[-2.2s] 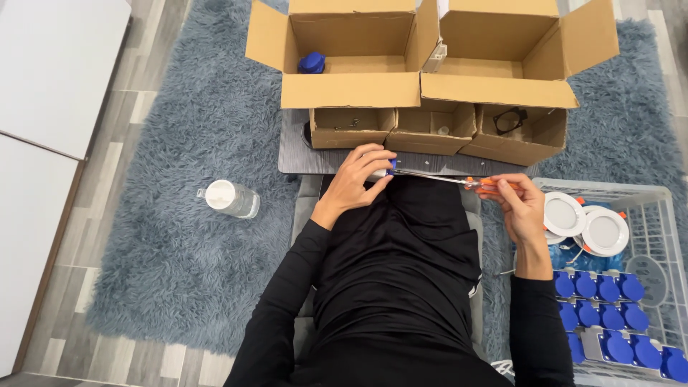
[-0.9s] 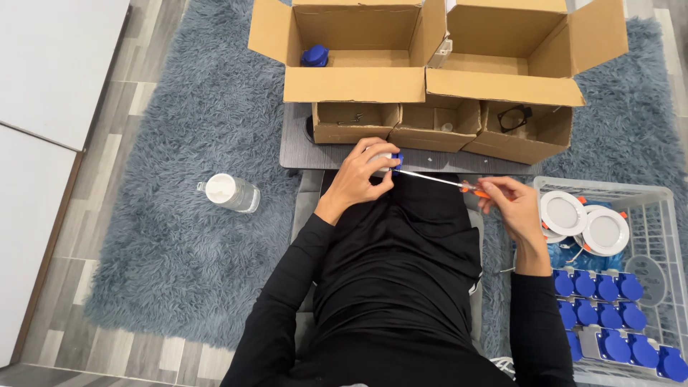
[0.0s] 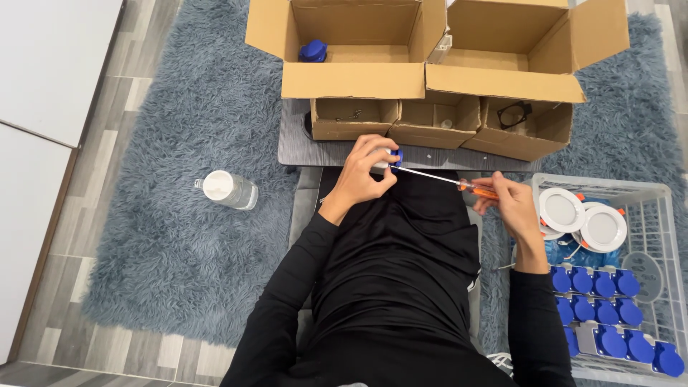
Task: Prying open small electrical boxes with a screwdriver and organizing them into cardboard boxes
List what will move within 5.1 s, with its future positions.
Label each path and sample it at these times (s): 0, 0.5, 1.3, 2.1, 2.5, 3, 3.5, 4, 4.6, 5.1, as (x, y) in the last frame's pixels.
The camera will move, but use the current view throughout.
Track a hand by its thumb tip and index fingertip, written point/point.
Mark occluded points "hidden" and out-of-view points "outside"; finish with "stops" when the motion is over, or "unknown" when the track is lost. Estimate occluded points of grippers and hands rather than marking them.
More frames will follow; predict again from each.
orange-handled screwdriver: (454, 183) (455, 181) (460, 179) (458, 180) (459, 180) (466, 181) (475, 177) (470, 171) (464, 174) (462, 184)
left hand: (389, 169)/(397, 161) (390, 170)/(398, 161) (391, 169)/(399, 162) (392, 169)/(399, 162) (392, 169)/(398, 163) (399, 164)/(401, 160) (389, 141)/(391, 141) (399, 164)/(390, 140) (392, 172)/(395, 143) (396, 176)/(396, 162)
right hand: (496, 174)/(478, 179) (490, 178)/(482, 174) (490, 179)/(489, 170) (495, 177)/(486, 174) (492, 182)/(484, 176) (503, 185)/(496, 178) (511, 184)/(503, 176) (502, 191)/(504, 174) (511, 185)/(502, 173) (507, 187)/(497, 180)

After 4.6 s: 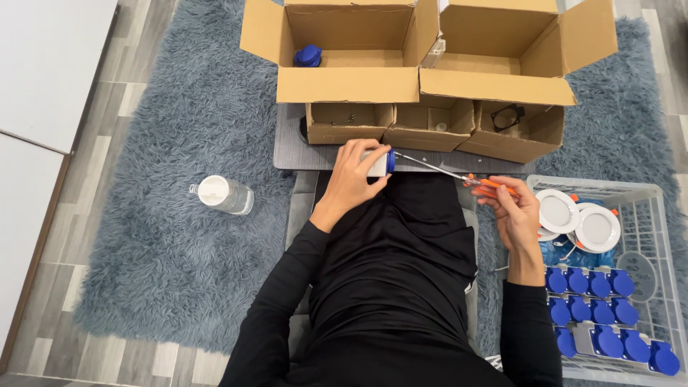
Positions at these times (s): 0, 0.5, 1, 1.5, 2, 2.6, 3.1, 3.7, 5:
orange-handled screwdriver: (458, 176) (456, 185) (451, 186) (450, 186) (449, 186) (451, 184) (451, 185) (455, 187) (384, 224)
left hand: (387, 175)/(389, 145) (391, 179)/(390, 165) (391, 173)/(389, 167) (391, 171)/(389, 167) (388, 173)/(390, 169) (385, 175)/(389, 170) (383, 175)/(389, 169) (387, 174)/(389, 168) (352, 122)/(348, 117)
right hand: (504, 187)/(495, 175) (500, 189)/(490, 182) (494, 188)/(486, 182) (490, 186)/(482, 181) (469, 196)/(475, 182) (473, 194)/(480, 176) (474, 192)/(481, 176) (486, 189)/(483, 182) (408, 225)/(406, 218)

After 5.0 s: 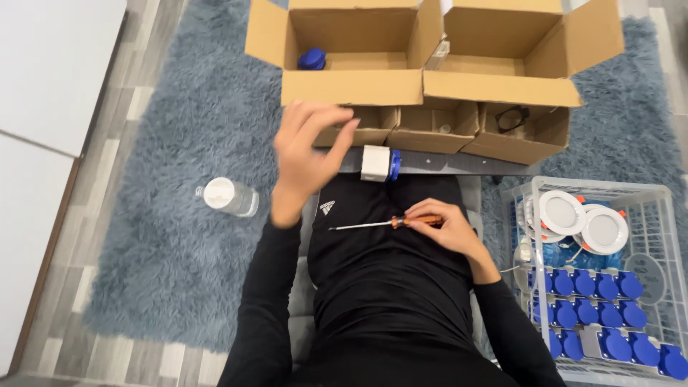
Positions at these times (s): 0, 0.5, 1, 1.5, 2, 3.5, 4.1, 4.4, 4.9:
blue socket cover with black core: (394, 164) (394, 164) (394, 164) (394, 164) (396, 172) (399, 179) (403, 183) (377, 161) (371, 151)
white electrical box base: (375, 163) (375, 163) (375, 163) (375, 163) (386, 172) hidden (400, 156) stops
black gasket ring: hidden hidden hidden hidden hidden hidden (438, 184) (539, 135) (517, 117)
left hand: (354, 122)/(351, 116) (307, 213)/(294, 203) (314, 186)/(306, 181) (390, 205)/(369, 203) (422, 183)/(411, 179) (404, 194)/(410, 168) (416, 200)/(408, 174) (395, 180)/(377, 152) (367, 149)/(370, 134)
right hand: (411, 225)/(409, 218) (408, 229)/(405, 223) (407, 231)/(405, 224) (408, 232)/(405, 225) (412, 240)/(406, 230) (430, 191)/(428, 176) (452, 166)/(447, 164) (533, 126)/(529, 122) (451, 202)/(451, 195)

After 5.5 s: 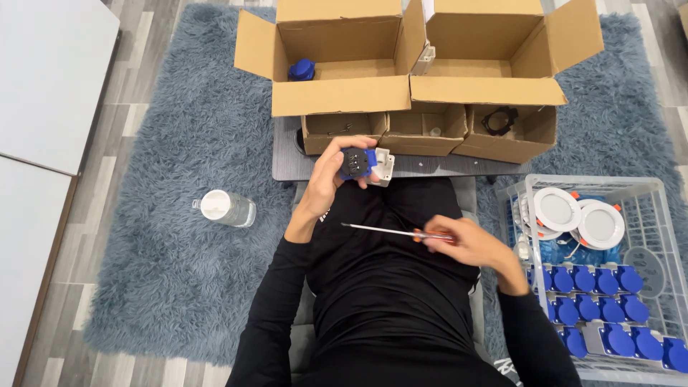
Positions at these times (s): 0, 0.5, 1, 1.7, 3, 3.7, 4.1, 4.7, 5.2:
orange-handled screwdriver: (403, 232) (435, 205) (434, 207) (414, 214) (410, 209) (411, 208) (409, 208) (398, 215) (401, 214)
blue socket cover with black core: (358, 163) (360, 175) (365, 180) (359, 174) (348, 165) (354, 169) (354, 170) (340, 167) (347, 164)
left hand: (340, 150)/(364, 143) (385, 169)/(386, 164) (384, 169)/(382, 177) (378, 163)/(372, 175) (367, 147)/(362, 161) (378, 159)/(366, 174) (374, 157)/(365, 175) (362, 150)/(352, 168) (370, 151)/(355, 169)
right hand: (430, 245)/(425, 236) (454, 223)/(452, 209) (447, 225)/(450, 210) (432, 229)/(424, 221) (428, 227)/(420, 216) (425, 228)/(424, 213) (423, 230)/(421, 215) (414, 237)/(409, 229) (413, 233)/(415, 217)

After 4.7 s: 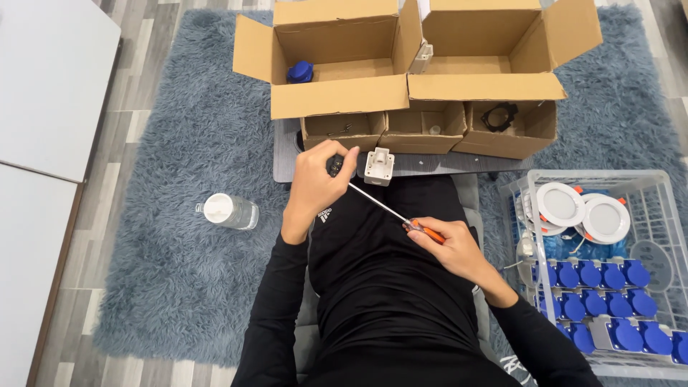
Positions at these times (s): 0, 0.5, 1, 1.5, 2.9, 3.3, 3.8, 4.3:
orange-handled screwdriver: (396, 214) (399, 212) (400, 216) (392, 220) (387, 226) stops
blue socket cover with black core: (337, 167) (343, 164) (351, 167) (344, 170) (368, 174) (406, 203) (408, 213) (409, 224)
left hand: (358, 150)/(349, 167) (366, 151)/(352, 169) (374, 155)/(357, 174) (362, 154)/(353, 179) (364, 157)/(383, 157) (398, 183)/(418, 189) (397, 186)/(416, 199) (398, 204)/(414, 232)
right hand: (413, 235)/(408, 228) (412, 231)/(413, 216) (417, 232)/(409, 238) (409, 235)/(402, 238) (401, 222)/(402, 204) (390, 217)/(406, 176) (395, 232)/(408, 191) (439, 215)/(413, 217)

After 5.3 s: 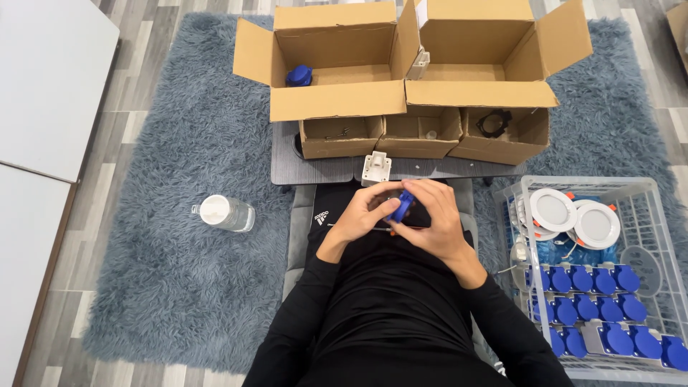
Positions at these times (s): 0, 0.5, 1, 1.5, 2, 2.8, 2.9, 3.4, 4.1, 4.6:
blue socket cover with black core: (401, 206) (403, 200) (400, 194) (405, 195) (402, 196) (400, 193) (400, 191) (400, 191) stops
left hand: (396, 204)/(406, 188) (414, 215)/(413, 181) (399, 202)/(406, 177) (408, 213)/(407, 176) (397, 193)/(401, 175) (405, 208)/(400, 171) (403, 208)/(399, 169) (404, 204)/(403, 177) (404, 207)/(402, 176) (399, 198)/(397, 172)
right hand: (388, 213)/(405, 182) (409, 203)/(410, 181) (405, 206)/(406, 189) (419, 199)/(415, 177) (405, 205)/(404, 188) (409, 203)/(410, 185) (408, 204)/(409, 188) (413, 197)/(413, 174) stops

